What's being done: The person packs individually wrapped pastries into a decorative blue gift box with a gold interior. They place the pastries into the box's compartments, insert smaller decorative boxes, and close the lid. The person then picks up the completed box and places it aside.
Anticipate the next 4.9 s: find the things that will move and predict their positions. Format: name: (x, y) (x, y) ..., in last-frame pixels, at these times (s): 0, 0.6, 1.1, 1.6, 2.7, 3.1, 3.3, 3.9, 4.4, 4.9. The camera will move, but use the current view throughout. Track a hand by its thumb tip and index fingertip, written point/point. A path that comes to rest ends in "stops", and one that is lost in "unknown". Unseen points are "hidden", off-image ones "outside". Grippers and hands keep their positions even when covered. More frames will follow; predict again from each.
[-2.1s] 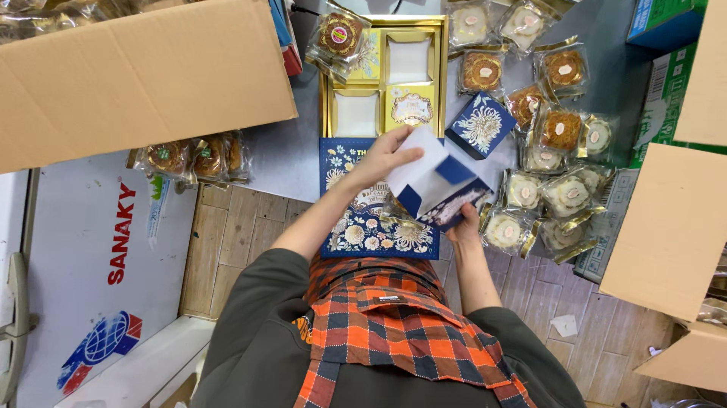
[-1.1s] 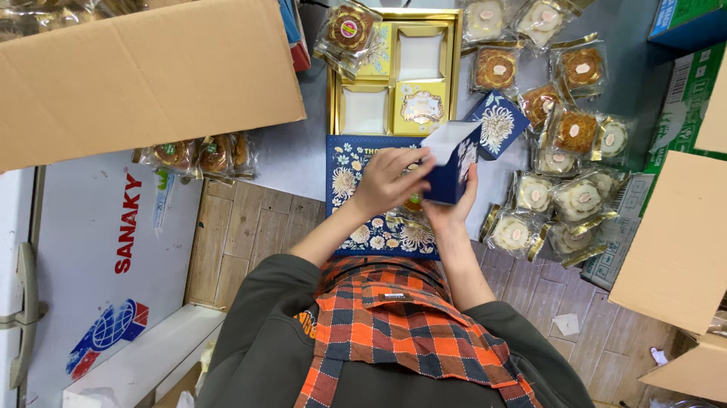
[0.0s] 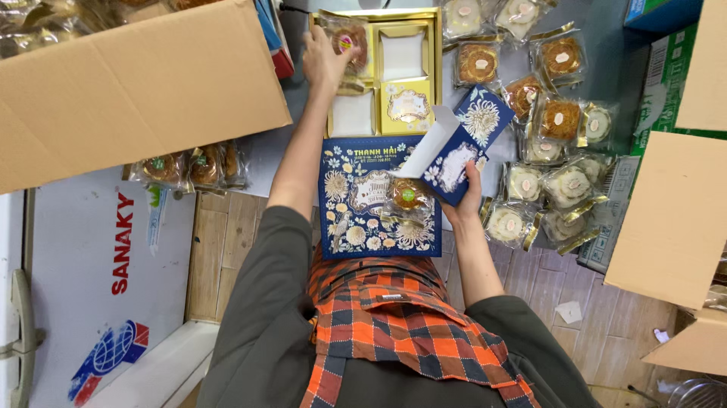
small blue box with ornate label: (450, 161) (442, 166) (414, 154) (414, 192) (419, 180) (419, 63) (413, 42) (401, 54) stops
wrapped brown mooncake with pink sticker: (346, 43) (424, 138) hidden hidden hidden hidden hidden hidden hidden hidden
left hand: (356, 49)/(320, 37) (422, 165)/(425, 129) (397, 163)/(371, 110) (402, 172)/(389, 158) (403, 166)/(400, 141) (379, 97)/(367, 80) (346, 95)/(325, 61) (340, 96)/(321, 55) (343, 96)/(321, 53) (387, 145)/(385, 76)
right hand: (472, 165)/(453, 154) (479, 169)/(459, 149) (434, 185)/(460, 140) (432, 186)/(456, 150) (442, 170)/(451, 142) (439, 50)/(457, 26) (429, 19)/outside (415, 37)/(429, 18) (416, 49)/(418, 23) (403, 135)/(384, 84)

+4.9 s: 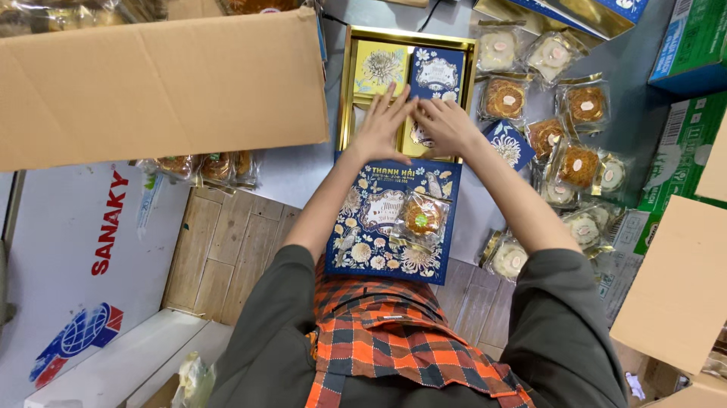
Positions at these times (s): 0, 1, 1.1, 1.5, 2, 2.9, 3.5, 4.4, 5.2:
small yellow box with ornate label: (424, 134) (456, 192) (460, 205) (485, 227) (502, 226) (477, 254) (483, 241) (468, 239) (478, 229)
wrapped brown mooncake with green sticker: (423, 216) (423, 216) (423, 216) (423, 216) (423, 216) (423, 216) (428, 227) (473, 221) hidden
left hand: (408, 167)/(416, 100) (430, 200)/(425, 150) (432, 207)/(432, 179) (451, 252)/(453, 216) (505, 292)/(511, 266) (469, 244)/(479, 241) (421, 225)/(412, 230) (475, 275)/(452, 217) (483, 265)/(446, 205)
right hand: (426, 160)/(414, 107) (469, 205)/(492, 156) (477, 223)/(495, 169) (481, 255)/(535, 208) (507, 256)/(518, 224) (498, 269)/(485, 235) (494, 247)/(495, 231) (494, 263)/(511, 226) (472, 265)/(524, 253)

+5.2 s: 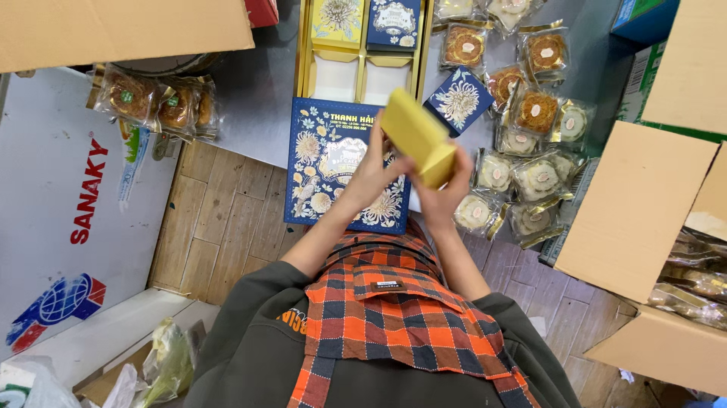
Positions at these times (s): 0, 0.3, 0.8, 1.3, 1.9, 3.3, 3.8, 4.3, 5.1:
small yellow box with ornate label: (418, 138) (400, 152) (424, 165) (430, 172) (427, 171) (344, 34) (336, 53) stops
small blue box with chrysanthemum print: (459, 101) (459, 101) (459, 101) (459, 101) (459, 101) (459, 101) (459, 101) (459, 101) (424, 46)
left hand: (415, 158)/(382, 105) (378, 153)/(376, 105) (399, 160)/(399, 102) (404, 163)/(421, 121) (408, 158)/(423, 117) (356, 79)/(379, 22) (336, 95)/(362, 45) (368, 92)/(374, 74) (380, 99)/(371, 76)
right hand: (408, 165)/(453, 143) (414, 204)/(464, 145) (445, 167)/(468, 126) (455, 178)/(478, 141) (453, 175)/(475, 141) (384, 142)/(395, 119) (374, 148)/(385, 130) (433, 121)/(455, 89) (417, 81)/(449, 6)

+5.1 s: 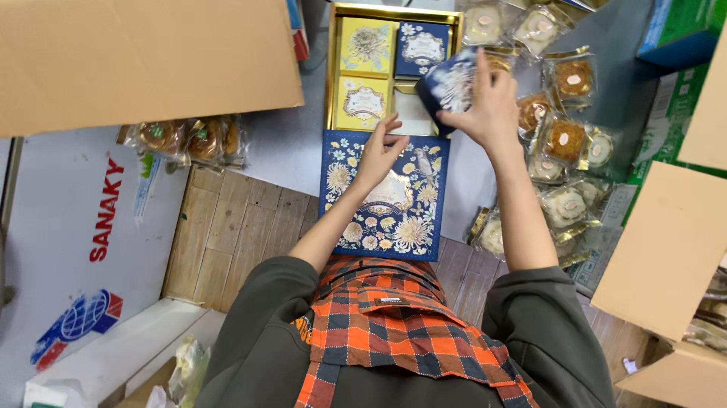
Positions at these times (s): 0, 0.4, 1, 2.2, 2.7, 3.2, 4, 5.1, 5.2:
small blue box with chrysanthemum print: (451, 88) (421, 110) (423, 107) (420, 110) (420, 110) (424, 103) (425, 105) (414, 117) (414, 117)
left hand: (406, 140)/(395, 115) (371, 132)/(355, 111) (359, 145)/(336, 123) (333, 124)/(328, 105) (351, 128)/(353, 103) (383, 121)/(423, 71) (386, 126)/(420, 68) (319, 136)/(324, 121) (318, 135)/(325, 124)
right hand: (443, 123)/(480, 52) (435, 97)/(399, 100) (412, 135)/(401, 67) (464, 125)/(458, 111) (417, 121)/(441, 90) (391, 129)/(427, 77) (399, 125)/(425, 92) (469, 139)/(452, 128) (468, 139)/(450, 131)

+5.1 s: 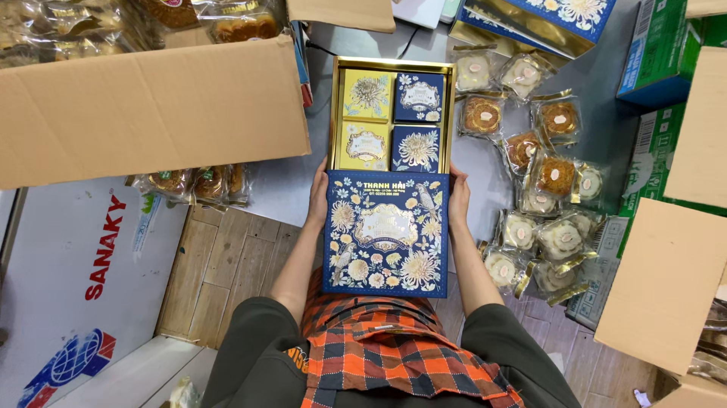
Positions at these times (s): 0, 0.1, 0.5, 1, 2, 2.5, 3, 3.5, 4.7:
gold four-compartment tray: (391, 121) (393, 124) (392, 128) (390, 129) (391, 139) (391, 147) stops
left hand: (323, 173)/(328, 158) (322, 171)/(328, 160) (324, 169)/(328, 167) (334, 183)/(327, 171) (331, 163)/(329, 152) (331, 159)/(331, 156) (329, 160)/(327, 156) (333, 161)/(330, 153) (333, 140)/(335, 134)
right hand: (466, 174)/(449, 163) (466, 174)/(447, 166) (454, 172)/(454, 164) (436, 175)/(445, 155) (450, 166)/(448, 166) (446, 166)/(446, 163) (439, 177)/(452, 164) (441, 179)/(454, 165) (444, 150)/(446, 147)

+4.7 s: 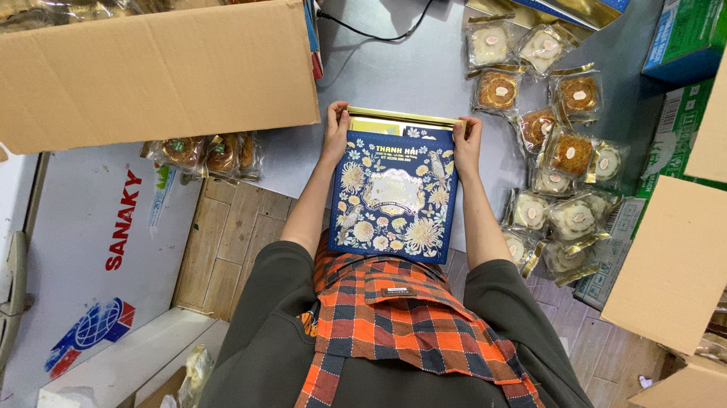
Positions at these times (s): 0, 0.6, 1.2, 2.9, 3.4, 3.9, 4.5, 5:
large blue floral gift box: hidden hidden hidden hidden outside (638, 224) (444, 212) (421, 217)
left hand: (344, 110)/(347, 105) (351, 115)/(339, 129) (331, 187)/(319, 192) (463, 73)/(456, 46) (504, 176)/(508, 153) (504, 141)/(507, 88) (368, 169)/(368, 156) (357, 177)/(348, 176)
right hand: (458, 121)/(461, 119) (458, 122)/(456, 143) (442, 216)/(448, 215) unknown

